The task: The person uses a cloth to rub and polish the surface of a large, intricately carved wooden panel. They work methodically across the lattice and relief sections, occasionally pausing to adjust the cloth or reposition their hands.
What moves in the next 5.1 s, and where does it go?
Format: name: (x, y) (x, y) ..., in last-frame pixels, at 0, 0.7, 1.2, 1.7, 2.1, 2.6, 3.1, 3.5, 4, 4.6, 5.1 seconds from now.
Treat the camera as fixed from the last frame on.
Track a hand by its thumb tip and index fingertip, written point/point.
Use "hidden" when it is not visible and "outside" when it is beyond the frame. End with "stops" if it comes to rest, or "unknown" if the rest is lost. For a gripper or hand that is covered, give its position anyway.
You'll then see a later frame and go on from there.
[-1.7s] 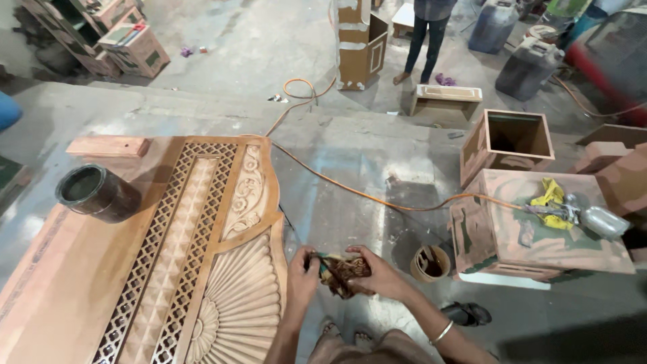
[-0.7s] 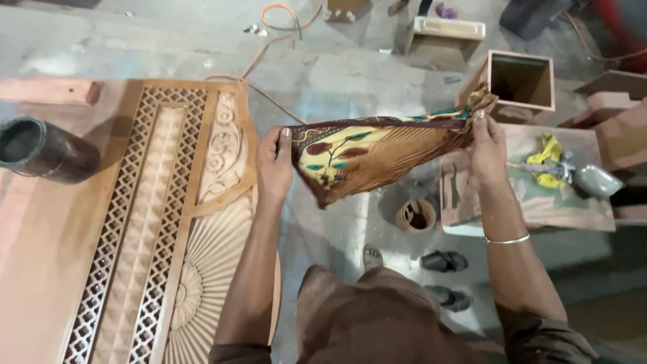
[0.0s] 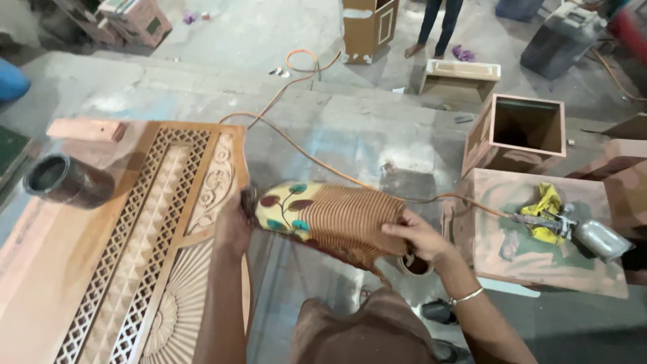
brown patterned polishing cloth: (329, 219) (331, 250) (333, 222) (319, 243) (336, 238) (322, 243) (310, 267) (283, 301) (188, 337) outside outside
left hand: (241, 190)/(257, 187) (308, 232)/(315, 228) (303, 215)/(312, 199) (291, 233)/(309, 230) (317, 234)/(318, 223) (298, 236)/(311, 233) (290, 266)/(291, 259) (245, 298)/(237, 285) (160, 349)/(174, 334) outside outside
right hand: (390, 231)/(384, 216) (361, 228)/(349, 231) (366, 218)/(340, 229) (326, 224)/(323, 217) (359, 220)/(342, 233) (323, 221)/(318, 211) (312, 251)/(304, 239) (286, 292)/(277, 273) (183, 333)/(180, 306) outside outside

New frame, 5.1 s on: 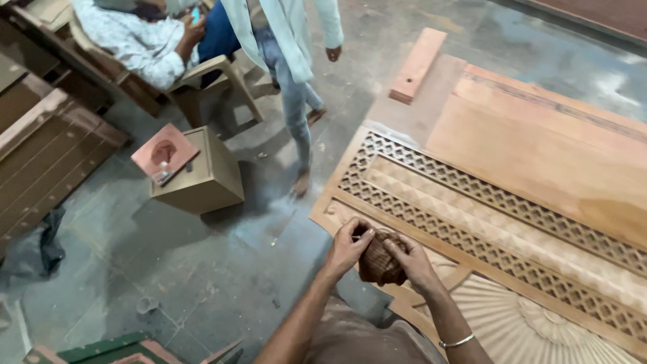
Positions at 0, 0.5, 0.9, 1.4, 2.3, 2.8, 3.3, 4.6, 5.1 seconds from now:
brown patterned polishing cloth: (381, 258) (374, 251) (377, 255) (373, 249) (377, 196) (364, 199) (365, 203) (352, 208) (350, 208)
left hand: (372, 232)/(370, 229) (362, 240)/(361, 236) (363, 242)/(357, 231) (360, 240)/(355, 231) (335, 189)/(330, 178) (337, 190)/(331, 179) (340, 191)/(333, 180) (337, 198)/(335, 188) (339, 201)/(335, 190)
right hand: (388, 243)/(382, 238) (383, 243)/(380, 232) (385, 242)/(380, 238) (381, 240)/(381, 228) (374, 208)/(370, 195) (367, 217)/(363, 205) (371, 216)/(364, 200) (350, 224)/(349, 204) (348, 207)/(349, 202)

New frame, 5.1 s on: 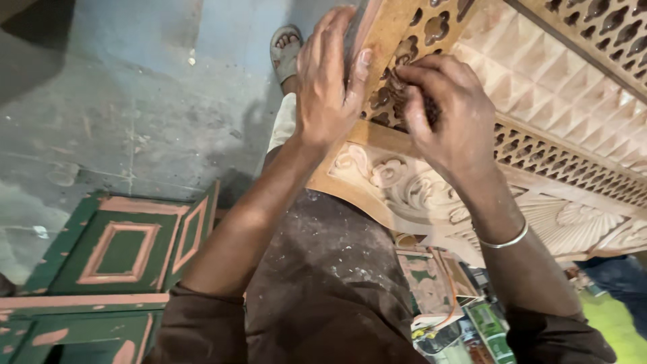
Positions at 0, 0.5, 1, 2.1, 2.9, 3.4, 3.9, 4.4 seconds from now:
brown patterned polishing cloth: (412, 93) (410, 94) (398, 95) (463, 44) (420, 66) (497, 124) (535, 54) outside
left hand: (364, 53)/(347, 11) (364, 49)/(346, 16) (363, 46)/(347, 24) (356, 43)/(342, 10) (357, 42)/(343, 10) (388, 35)/outside unknown
right hand: (408, 91)/(407, 73) (395, 80)/(404, 78) (390, 81)/(396, 76) (433, 26)/(435, 26) (408, 102)/(422, 65) (484, 146)/(516, 115) (498, 70)/(527, 33) outside

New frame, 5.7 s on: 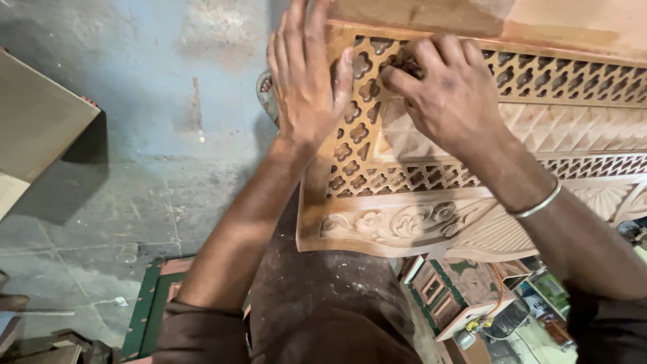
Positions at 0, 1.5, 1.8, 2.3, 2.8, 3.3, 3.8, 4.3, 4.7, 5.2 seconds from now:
brown patterned polishing cloth: (406, 64) (420, 61) (385, 70) (417, 89) (442, 96) (457, 99) (453, 101) (457, 111) (442, 96) (445, 86)
left hand: (342, 49)/(317, 5) (328, 44)/(313, 0) (329, 42)/outside (330, 38)/outside (350, 35)/outside (355, 32)/outside (355, 30)/outside (351, 30)/outside stops
right hand: (410, 95)/(396, 79) (406, 83)/(390, 66) (397, 90)/(375, 71) (410, 107)/(410, 88) (431, 105)/(443, 90) (436, 100)/(442, 96) (446, 103)/(448, 92) (453, 111)/(449, 91) (430, 107)/(436, 90) (439, 96)/(439, 90)

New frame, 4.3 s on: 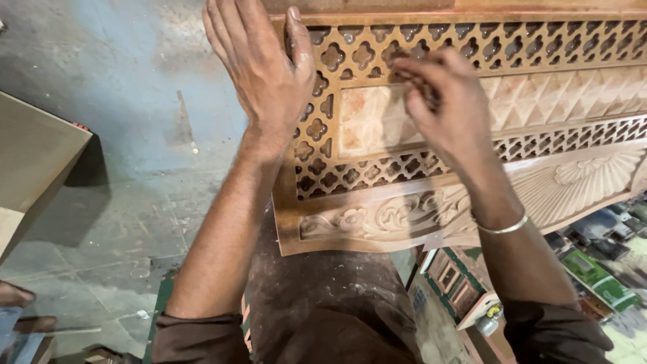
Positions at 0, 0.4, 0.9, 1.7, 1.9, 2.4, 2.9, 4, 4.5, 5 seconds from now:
brown patterned polishing cloth: (420, 79) (402, 65) (399, 54) (381, 62) (367, 43) (379, 32) (343, 49) (342, 11) (460, 50) (429, 24)
left hand: (291, 15)/outside (293, 15)/outside (290, 18)/outside (274, 10)/outside (266, 9)/outside (266, 7)/outside (272, 3)/outside (258, 10)/outside (282, 28)/outside (373, 72)/(368, 30)
right hand: (415, 80)/(408, 59) (392, 79)/(394, 61) (395, 66)/(394, 60) (358, 58)/(363, 49) (361, 51)/(361, 40) (358, 23)/(360, 21) (329, 69)/(333, 54) (338, 37)/(324, 14) (439, 48)/(439, 37) (414, 32)/(426, 13)

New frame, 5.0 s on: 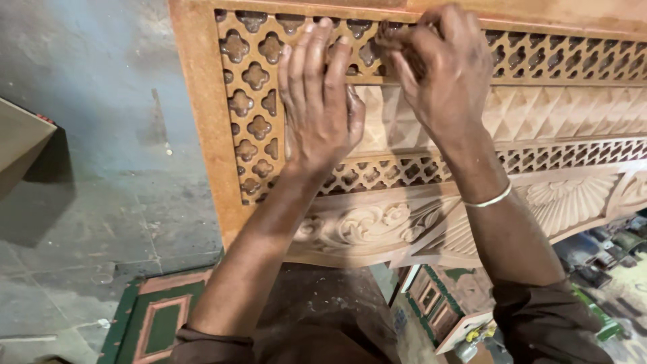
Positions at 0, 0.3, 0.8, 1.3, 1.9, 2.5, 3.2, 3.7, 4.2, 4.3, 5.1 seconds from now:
brown patterned polishing cloth: (402, 49) (415, 47) (401, 46) (412, 45) (414, 54) (404, 65) (390, 68) (394, 59) (391, 48) (389, 55) (389, 27)
left hand: (345, 88)/(341, 45) (345, 87)/(338, 41) (347, 90)/(340, 41) (347, 88)/(341, 38) (349, 85)/(341, 35) (347, 84)/(339, 34) (351, 80)/(342, 31) (350, 78)/(339, 30) (347, 78)/(336, 25) (344, 77)/(335, 24) (344, 75)/(337, 31)
right hand: (387, 54)/(400, 38) (396, 42)/(409, 41) (400, 25)/(409, 39) (393, 47)/(402, 36) (402, 49)/(404, 45) (395, 65)/(393, 55) (376, 59)/(378, 61) (390, 49)/(387, 49) (383, 69)/(385, 54) (391, 57)/(388, 54) (377, 38)/(374, 25)

